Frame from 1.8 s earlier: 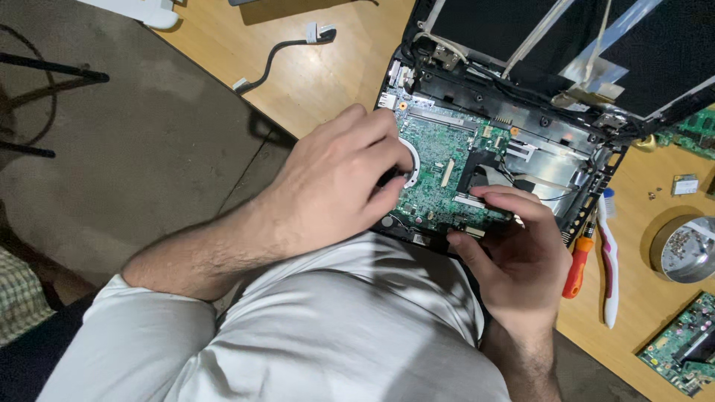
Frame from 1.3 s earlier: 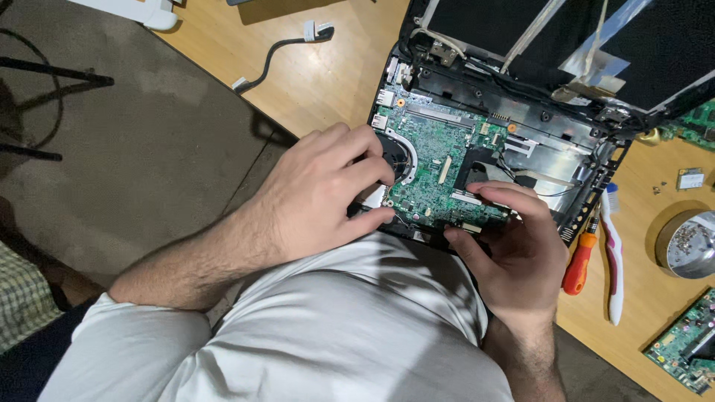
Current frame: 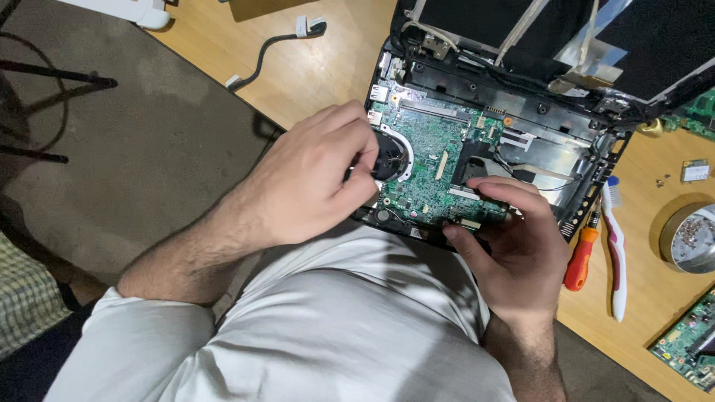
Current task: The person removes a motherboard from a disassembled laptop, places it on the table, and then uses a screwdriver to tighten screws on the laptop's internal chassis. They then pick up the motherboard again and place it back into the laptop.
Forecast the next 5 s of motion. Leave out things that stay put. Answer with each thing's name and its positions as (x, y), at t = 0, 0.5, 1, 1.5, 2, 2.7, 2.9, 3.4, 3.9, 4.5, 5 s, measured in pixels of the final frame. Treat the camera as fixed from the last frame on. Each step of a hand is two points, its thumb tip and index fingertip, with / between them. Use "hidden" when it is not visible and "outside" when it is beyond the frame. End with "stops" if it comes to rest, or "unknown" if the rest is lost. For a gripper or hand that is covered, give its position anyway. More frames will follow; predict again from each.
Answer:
left hand: (362, 168)/(362, 169) (358, 175)/(357, 183) (365, 171)/(366, 181) (443, 253)/(457, 178) (447, 239)/(450, 179) (446, 243)/(456, 173) (433, 181)/(430, 123) (403, 188)/(409, 151) (387, 241)/(387, 110) (399, 217)/(394, 129) (395, 233)/(391, 119)
right hand: (448, 224)/(484, 189) (433, 225)/(454, 192) (445, 223)/(460, 202) (491, 155)/(500, 161) (504, 156)/(510, 164) (530, 184)/(534, 188) (520, 192)/(526, 188) (511, 248)/(527, 242) (438, 248)/(466, 213) (442, 245)/(463, 209) (449, 242)/(480, 208)

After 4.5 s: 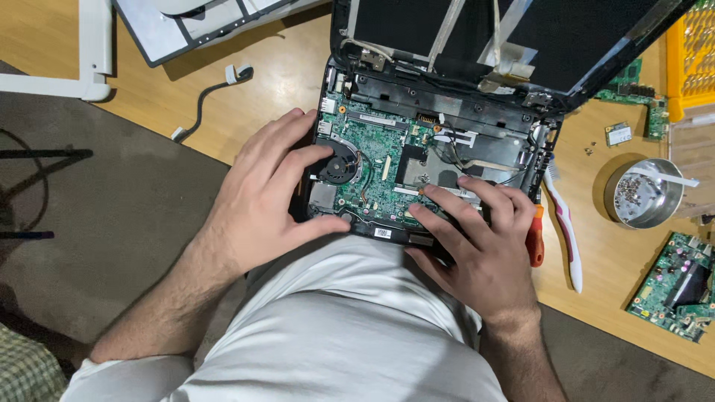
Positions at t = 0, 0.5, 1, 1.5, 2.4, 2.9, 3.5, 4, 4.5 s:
open black laptop chassis: (436, 138) (436, 132) (435, 138) (420, 136) stops
orange-handled screwdriver: (536, 228) (536, 228) (536, 228) (541, 222) (592, 284) (678, 287) (678, 258) (607, 276) (692, 305)
round steel bowl of screws: (646, 193) (646, 193) (646, 193) (646, 193) (646, 193) (646, 193) (656, 188) (618, 217) (606, 227)
left hand: (350, 227)/(327, 147) (350, 242)/(319, 139) (359, 239)/(345, 191) (360, 234)/(346, 190) (350, 239)/(341, 162) (359, 226)/(345, 169) (351, 212)/(341, 162) (356, 214)/(343, 166) (347, 209)/(335, 163)
right hand: (402, 244)/(411, 207) (407, 240)/(426, 202) (411, 255)/(428, 219) (520, 253)/(543, 242) (614, 296)/(610, 281) (658, 270)/(710, 288) (638, 226)/(679, 236) (588, 247)/(596, 264) outside/(678, 290)

